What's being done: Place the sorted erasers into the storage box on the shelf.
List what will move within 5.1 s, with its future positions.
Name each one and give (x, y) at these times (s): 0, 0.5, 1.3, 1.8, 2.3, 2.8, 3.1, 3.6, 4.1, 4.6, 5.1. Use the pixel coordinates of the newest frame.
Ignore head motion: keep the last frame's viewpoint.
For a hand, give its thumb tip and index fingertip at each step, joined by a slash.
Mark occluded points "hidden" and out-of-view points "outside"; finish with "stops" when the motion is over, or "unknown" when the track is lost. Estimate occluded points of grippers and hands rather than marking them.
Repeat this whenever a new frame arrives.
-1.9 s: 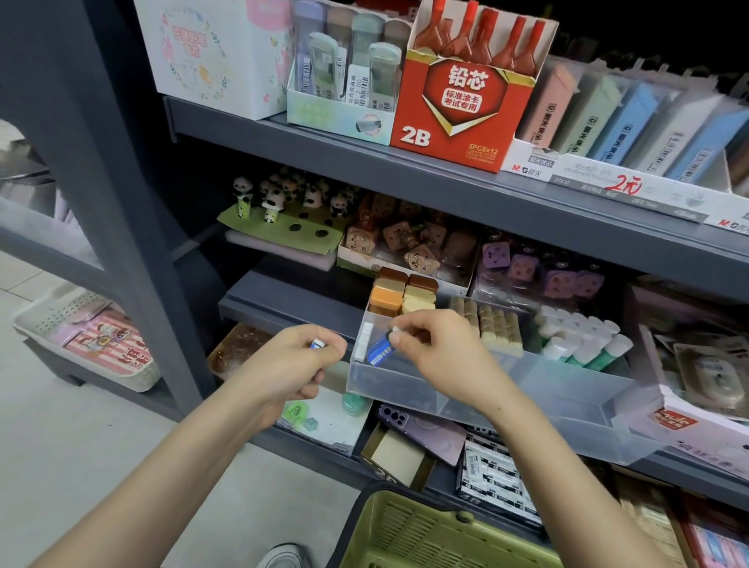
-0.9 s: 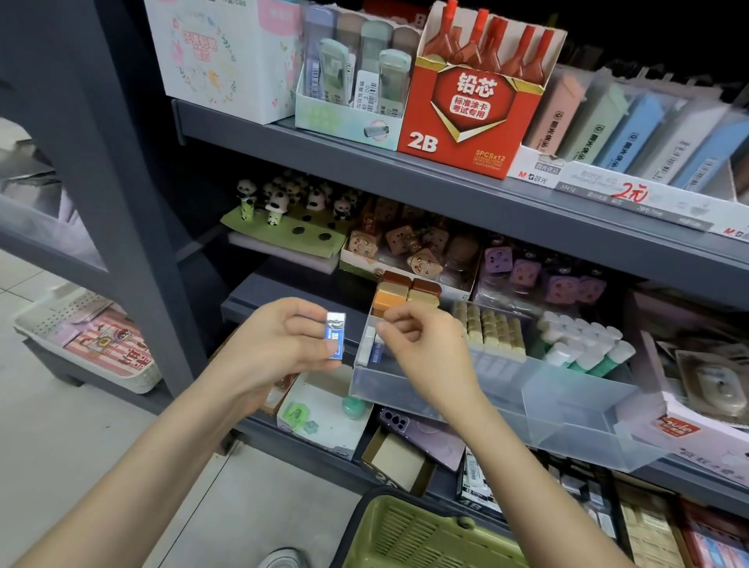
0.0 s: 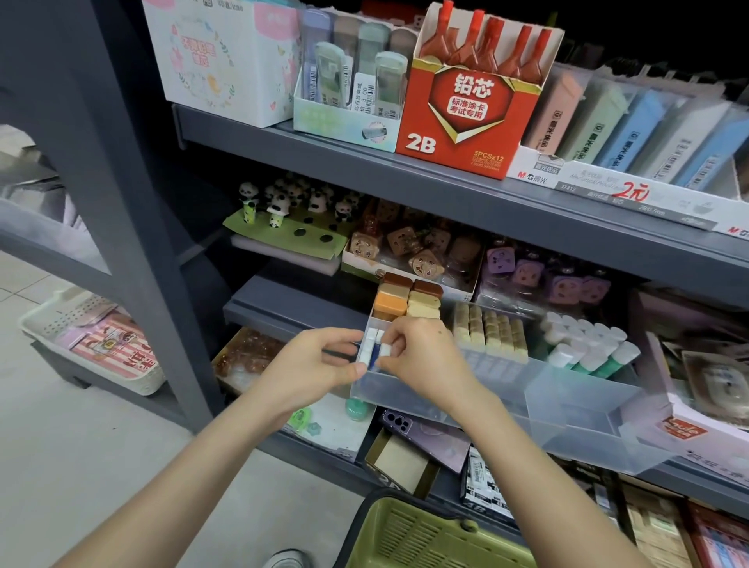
bunch of blue erasers: hidden hidden hidden outside outside (458, 557) (467, 504) (394, 400) (315, 344) (328, 352) (338, 358)
blue and white eraser: hidden hidden hidden hidden hidden hidden hidden (451, 358) (377, 361) (367, 358) (365, 359)
left hand: (368, 362)/(371, 328) (368, 366)/(364, 331) (370, 566)/(365, 504) (368, 561)/(365, 500) (363, 552)/(358, 505) (469, 535)/(483, 520) (475, 490)/(491, 487) (412, 380)/(425, 380) (323, 322)/(329, 329) (339, 330)/(342, 335) (362, 322)/(372, 334)
right hand: (378, 359)/(382, 350) (388, 360)/(395, 342) outside outside outside (457, 562)/(449, 492) (478, 487)/(471, 453) (459, 367)/(462, 351) (372, 362)/(386, 365) (362, 363)/(385, 356) (381, 349)/(382, 328)

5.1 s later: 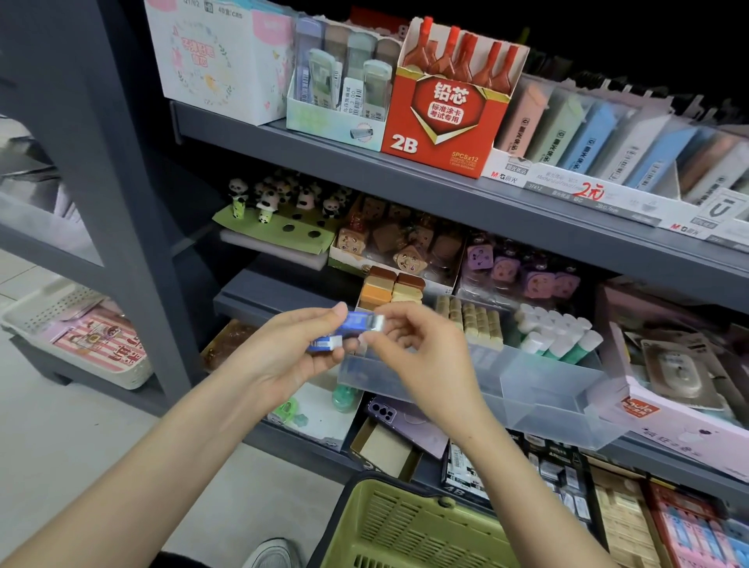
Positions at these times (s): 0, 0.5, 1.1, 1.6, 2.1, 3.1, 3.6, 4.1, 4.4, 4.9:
bunch of blue erasers: (326, 343) (322, 334) (323, 340) (335, 371) (337, 363) (331, 331) (390, 358) (392, 346) (376, 350) (373, 347)
blue and white eraser: (360, 322) (380, 335) hidden hidden hidden hidden hidden hidden hidden hidden
blue and white eraser: hidden hidden (347, 327) (396, 344) (391, 336) (376, 331) hidden hidden hidden hidden
left hand: (349, 309)/(358, 321) (331, 322)/(335, 314) (340, 324)/(341, 321) (368, 336)/(373, 342) (366, 334)/(372, 344) (338, 331)/(337, 319) (397, 352)/(390, 355) (355, 344)/(350, 313) (358, 347)/(357, 316) (357, 347)/(358, 315)
right hand: (366, 334)/(368, 314) (384, 336)/(381, 328) (369, 333)/(367, 314) (384, 357)/(390, 343) (402, 343)/(400, 327) (371, 340)/(379, 323) (374, 362)/(374, 344) (389, 347)/(392, 344) (372, 355)/(382, 344) (378, 366)/(381, 350)

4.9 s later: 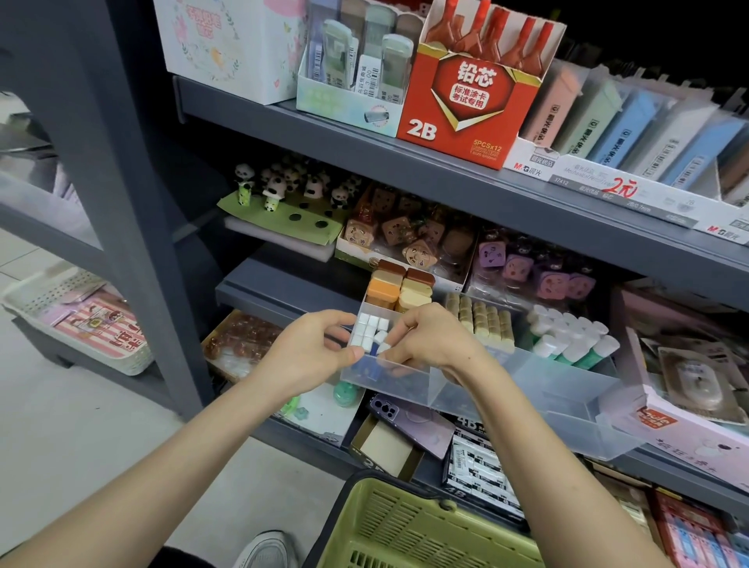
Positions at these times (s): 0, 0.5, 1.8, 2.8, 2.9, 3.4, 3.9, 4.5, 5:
grey-sleeved eraser: hidden hidden outside outside outside outside (518, 540) (563, 342) hidden
pair of blue erasers: hidden hidden hidden outside outside outside outside (454, 356) (450, 335)
left hand: (363, 344)/(365, 311) (364, 345)/(364, 311) (347, 551)/(351, 498) outside outside outside outside/(458, 567) (466, 324)/(468, 339) (462, 304)/(459, 321)
right hand: (383, 365)/(387, 348) (391, 362)/(393, 345) outside/(443, 565) outside outside outside (534, 565)/(530, 541) (568, 341)/(572, 333) (527, 334)/(525, 328)

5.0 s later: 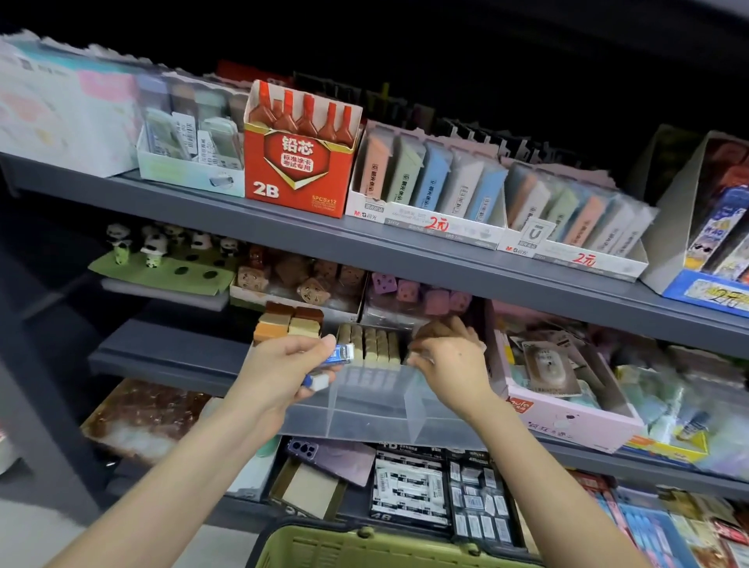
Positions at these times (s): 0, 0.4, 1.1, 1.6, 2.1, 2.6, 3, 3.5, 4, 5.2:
pair of blue erasers: (329, 365) (330, 370) (323, 398) (259, 388) (208, 358) (226, 363) (244, 369) (308, 357) (294, 375) hidden
blue and white eraser: hidden hidden (347, 375) (325, 371) (311, 381) (286, 395) (297, 403) stops
left hand: (334, 336)/(338, 351) (337, 339)/(341, 351) (347, 353)/(353, 367) (267, 338)/(279, 364) (205, 351)/(212, 354) (222, 370)/(226, 353) (239, 374)/(243, 355) (259, 355)/(261, 354) (263, 392)/(260, 349) outside/(224, 536)
right hand: (409, 351)/(409, 345) (399, 351)/(401, 355) (336, 385)/(337, 368) (310, 388)/(310, 366) (292, 378)/(293, 367) (286, 395)/(276, 386) (287, 379)/(274, 368) (300, 362)/(308, 348) (290, 371)/(293, 369) outside

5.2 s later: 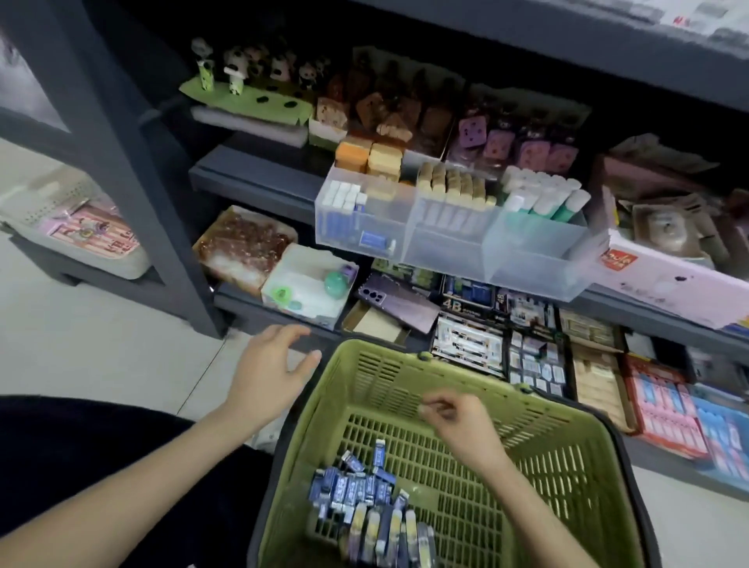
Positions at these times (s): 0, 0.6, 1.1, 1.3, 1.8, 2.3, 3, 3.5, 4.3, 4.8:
handful of blue erasers: hidden hidden (369, 449) (395, 441) (424, 383) (431, 282) (379, 188) (278, 132) (304, 152) (313, 153)
blue and white eraser: hidden hidden hidden hidden hidden hidden (422, 220) (414, 184) (368, 187) (364, 179)
left hand: (316, 354)/(307, 331) (325, 392)/(319, 355) (324, 388)/(319, 354) (325, 391)/(320, 354) (405, 342)/(429, 378) (443, 256)/(467, 265) (410, 194)/(412, 197) (299, 116)/(306, 138) (320, 142)/(326, 155) (330, 141)/(336, 156)
right hand: (418, 409)/(413, 399) (322, 517)/(326, 452) (357, 462)/(362, 430) (382, 456)/(387, 437) (395, 406)/(399, 357) (396, 291)/(424, 208) (404, 227)/(400, 212) (410, 191)/(413, 177) (375, 184)/(364, 171) (377, 165)/(365, 151)

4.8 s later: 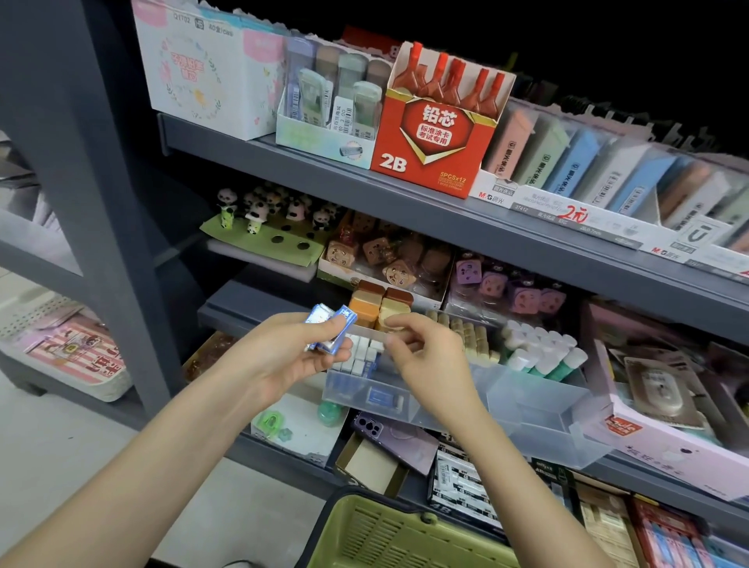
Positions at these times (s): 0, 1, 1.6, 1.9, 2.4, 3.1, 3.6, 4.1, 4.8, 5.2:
blue and white eraser: (384, 398) (384, 398) (384, 398) (384, 398) (384, 398) (382, 400) (387, 390) (402, 378) (359, 358) (346, 353)
handful of blue erasers: (330, 328) (333, 325) (327, 332) (322, 331) (328, 331) (326, 330) (326, 331) (324, 332) (310, 328) (305, 326)
blue and white eraser: hidden (399, 357) (371, 357) (370, 355) (370, 355) (370, 355) (370, 355) (370, 355) hidden hidden
left hand: (348, 319)/(351, 330) (351, 318)/(353, 327) (349, 335)/(348, 336) (345, 335)/(341, 336) (350, 338)/(347, 338) (347, 335)/(344, 335) (348, 337)/(345, 336) (346, 337)/(343, 336) (330, 331)/(326, 329) (324, 327)/(322, 326)
right hand: (389, 333)/(378, 319) (396, 356)/(400, 344) (368, 372)/(374, 361) (391, 361)/(393, 353) (370, 410)/(376, 374) (371, 403)/(383, 385) (384, 396)/(385, 384) (387, 390)/(384, 369) (364, 348)/(350, 326) (336, 353)/(331, 332)

